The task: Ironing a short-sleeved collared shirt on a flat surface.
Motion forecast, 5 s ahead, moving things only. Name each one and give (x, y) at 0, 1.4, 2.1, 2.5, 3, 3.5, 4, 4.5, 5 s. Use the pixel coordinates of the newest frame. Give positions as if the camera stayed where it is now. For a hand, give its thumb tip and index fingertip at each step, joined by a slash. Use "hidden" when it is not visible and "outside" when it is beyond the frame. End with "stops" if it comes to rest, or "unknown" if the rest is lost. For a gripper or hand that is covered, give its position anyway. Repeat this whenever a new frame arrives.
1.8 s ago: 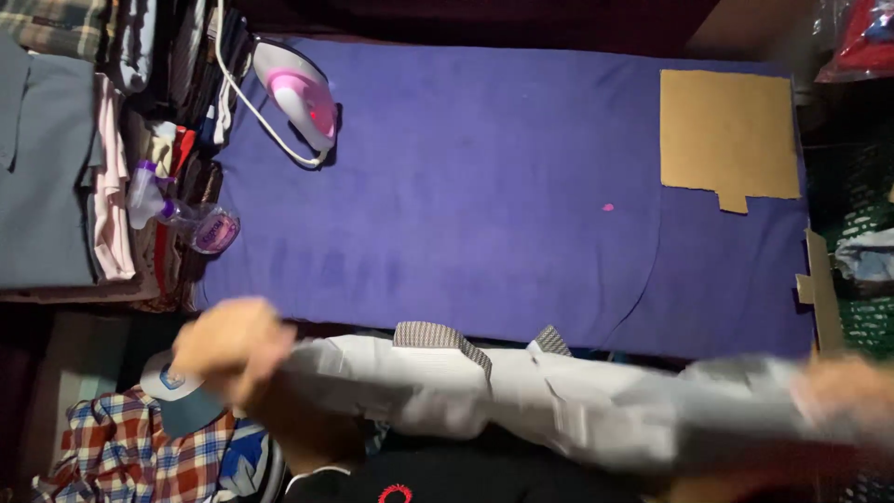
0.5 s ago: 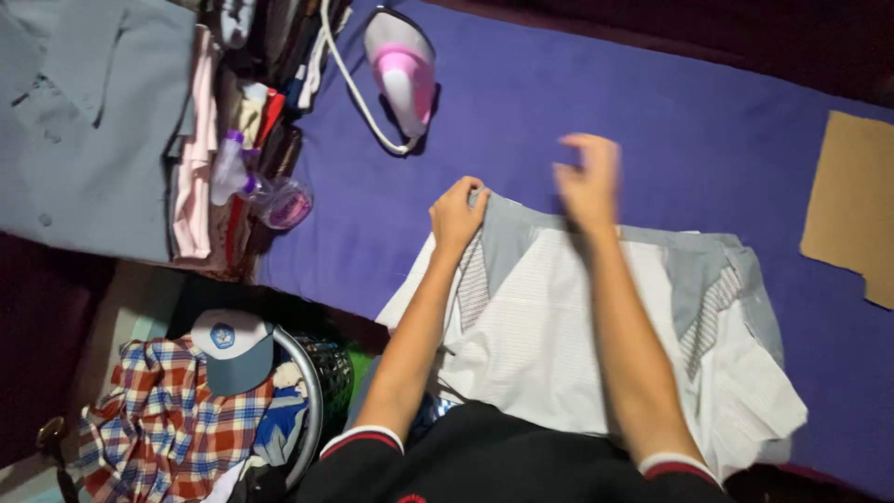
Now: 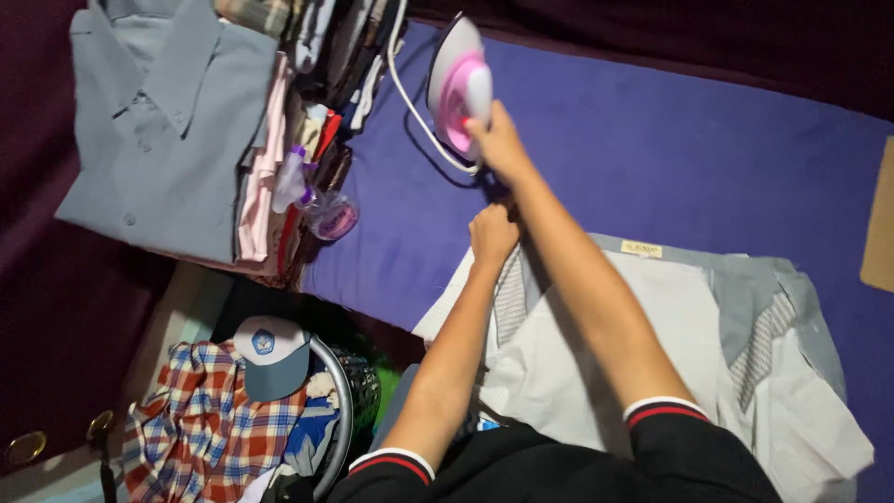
pink and white iron: (461, 92) (731, 252) (628, 238) (612, 227) (735, 254) (774, 265) (738, 266) (672, 249) (620, 241)
left hand: (516, 214)/(511, 209) (526, 192)/(520, 191) (508, 186)/(500, 188) (501, 187)/(494, 185) (533, 203)/(521, 200) (532, 199)/(522, 201) (529, 200)/(521, 202) (528, 200)/(522, 201) (497, 190)/(496, 188)
right hand: (468, 121)/(478, 110) (686, 244)/(684, 216) (574, 227)/(582, 203) (555, 211)/(577, 191) (700, 248)/(689, 217) (750, 263)/(735, 243) (711, 267)/(704, 244) (621, 246)/(626, 220) (556, 238)/(576, 222)

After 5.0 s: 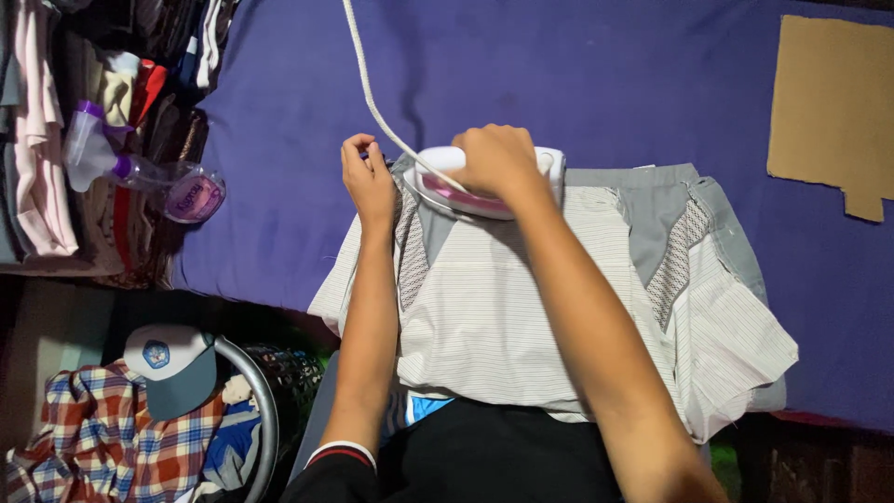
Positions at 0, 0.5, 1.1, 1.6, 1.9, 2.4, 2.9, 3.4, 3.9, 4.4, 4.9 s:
pink and white iron: (489, 182) (476, 168) (602, 169) (672, 184) (678, 178) (652, 181) (568, 179) (496, 187) (484, 185) (496, 175) (594, 185)
left hand: (374, 143)/(373, 140) (372, 146)/(371, 141) (393, 152)/(387, 154) (392, 151)/(386, 154) (392, 151)/(387, 154) (421, 157)/(410, 153) (414, 153)/(408, 153) (378, 147)/(380, 144) (374, 150)/(374, 145) (384, 153)/(382, 153) (414, 164)/(403, 162)
right hand: (438, 186)/(460, 164) (421, 156)/(442, 126) (574, 174)/(550, 143) (673, 185)/(644, 151) (674, 167)/(667, 155) (636, 188)/(620, 150) (546, 193)/(524, 157) (474, 212)/(448, 168) (449, 181)/(437, 148) (454, 167)/(457, 136) (564, 196)/(550, 157)

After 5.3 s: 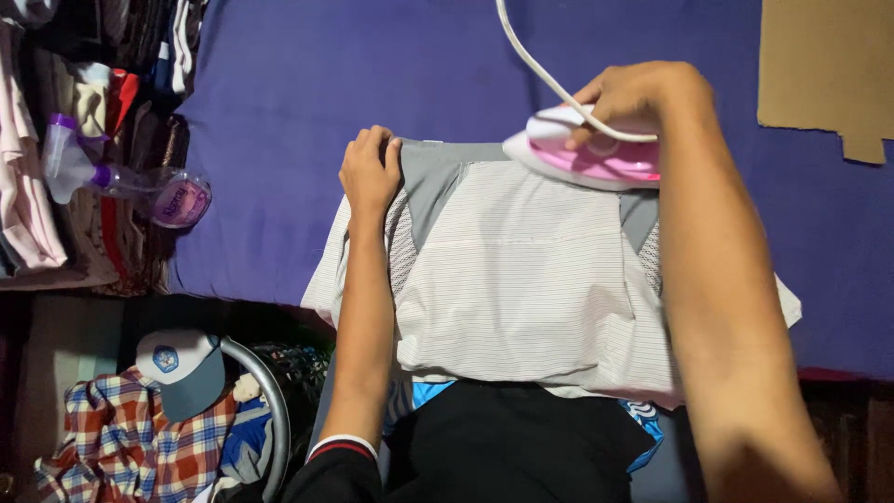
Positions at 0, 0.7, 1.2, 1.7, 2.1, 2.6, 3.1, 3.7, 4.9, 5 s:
pink and white iron: (598, 149) (526, 157) (475, 165) (476, 159) (514, 159) (713, 173) (715, 166) (726, 154) (505, 156) (498, 156)
left hand: (397, 140)/(388, 141) (395, 139)/(387, 140) (370, 132)/(372, 131) (386, 135)/(380, 135) (391, 143)/(385, 146) stops
right hand: (575, 154)/(560, 132) (499, 162)/(489, 141) (438, 174)/(426, 140) (416, 155)/(424, 125) (470, 153)/(479, 124) (676, 170)/(666, 155) (701, 168)/(688, 151) (696, 158)/(701, 126) (465, 170)/(456, 138) (454, 177)/(445, 133)

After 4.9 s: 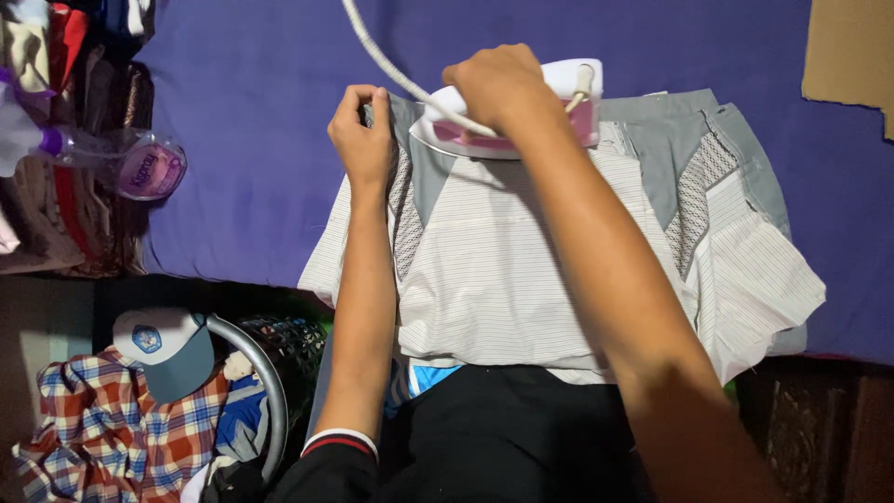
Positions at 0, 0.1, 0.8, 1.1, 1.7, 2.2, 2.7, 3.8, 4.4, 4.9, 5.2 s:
pink and white iron: (510, 113) (502, 113) (482, 112) (487, 99) (665, 64) (776, 88) (671, 129) (485, 110) (468, 104) (456, 99) (477, 93)
left hand: (379, 89)/(377, 95) (379, 88)/(377, 96) (368, 97)/(361, 94) (390, 99)/(370, 88) (409, 113)/(380, 78) (380, 94)/(373, 98) (364, 82)/(365, 90) (372, 92)/(369, 104) (350, 97)/(341, 91) (359, 97)/(350, 90) (361, 94)/(344, 83)
right hand: (465, 128)/(456, 90) (452, 136)/(444, 84) (430, 108)/(429, 54) (436, 94)/(438, 36) (620, 32)/outside (747, 85)/(758, 15) (613, 139)/(616, 77) (428, 124)/(423, 80) (402, 116)/(409, 74) (381, 96)/(394, 55) (406, 88)/(422, 38)

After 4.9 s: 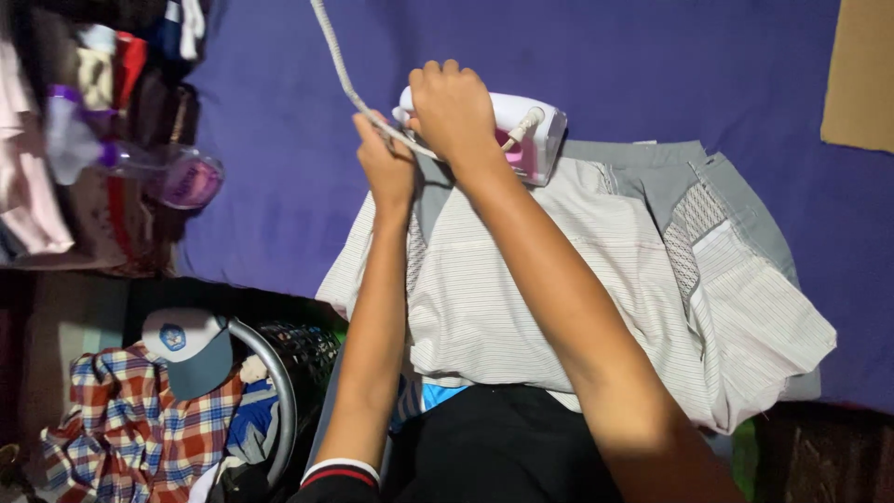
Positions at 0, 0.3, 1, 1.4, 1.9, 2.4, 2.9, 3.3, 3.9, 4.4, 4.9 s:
white and gray short-sleeved shirt: (566, 272) (560, 276) (540, 288) (547, 280) (563, 278) (577, 267) (585, 272) (588, 259) (580, 253) (570, 270) (551, 277)
pink and white iron: (482, 134) (503, 129) (726, 199) (781, 221) (748, 196) (607, 150) (507, 137) (477, 119) (456, 103) (525, 145) (685, 169)
left hand: (389, 127)/(381, 121) (392, 125)/(376, 114) (387, 128)/(382, 133) (389, 123)/(394, 122) (396, 117)/(396, 120) (395, 109)/(395, 110) (395, 110)/(392, 114) (373, 105)/(365, 104) (370, 102)/(364, 103) (382, 112)/(362, 110) (393, 118)/(378, 125)
right hand: (410, 127)/(426, 90) (435, 121)/(453, 76) (679, 213)/(668, 137) (723, 228)/(736, 155) (683, 205)/(688, 142) (538, 142)/(541, 116) (447, 144)/(449, 103) (415, 123)/(418, 83) (388, 93)/(392, 63) (458, 127)/(468, 94) (613, 154)/(625, 113)

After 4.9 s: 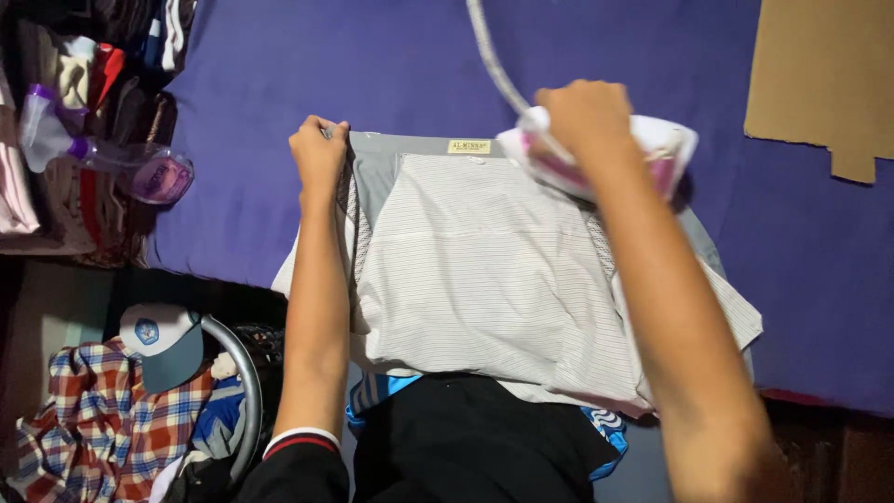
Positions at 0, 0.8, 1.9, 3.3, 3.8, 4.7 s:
white and gray short-sleeved shirt: (500, 268) (506, 266) (540, 264) (519, 265) (520, 267) (542, 269)
pink and white iron: (598, 156) (662, 164) (448, 131) (669, 148) (582, 145) (441, 127)
left hand: (343, 122)/(330, 128) (349, 118)/(347, 132) (342, 112)/(337, 123) (345, 122)/(344, 120) (361, 122)/(355, 124) (341, 123)/(338, 119)
right hand: (532, 145)/(542, 108) (612, 174)/(610, 132) (391, 141)/(392, 110) (585, 134)/(630, 94) (501, 154)/(537, 108) (361, 124)/(390, 89)

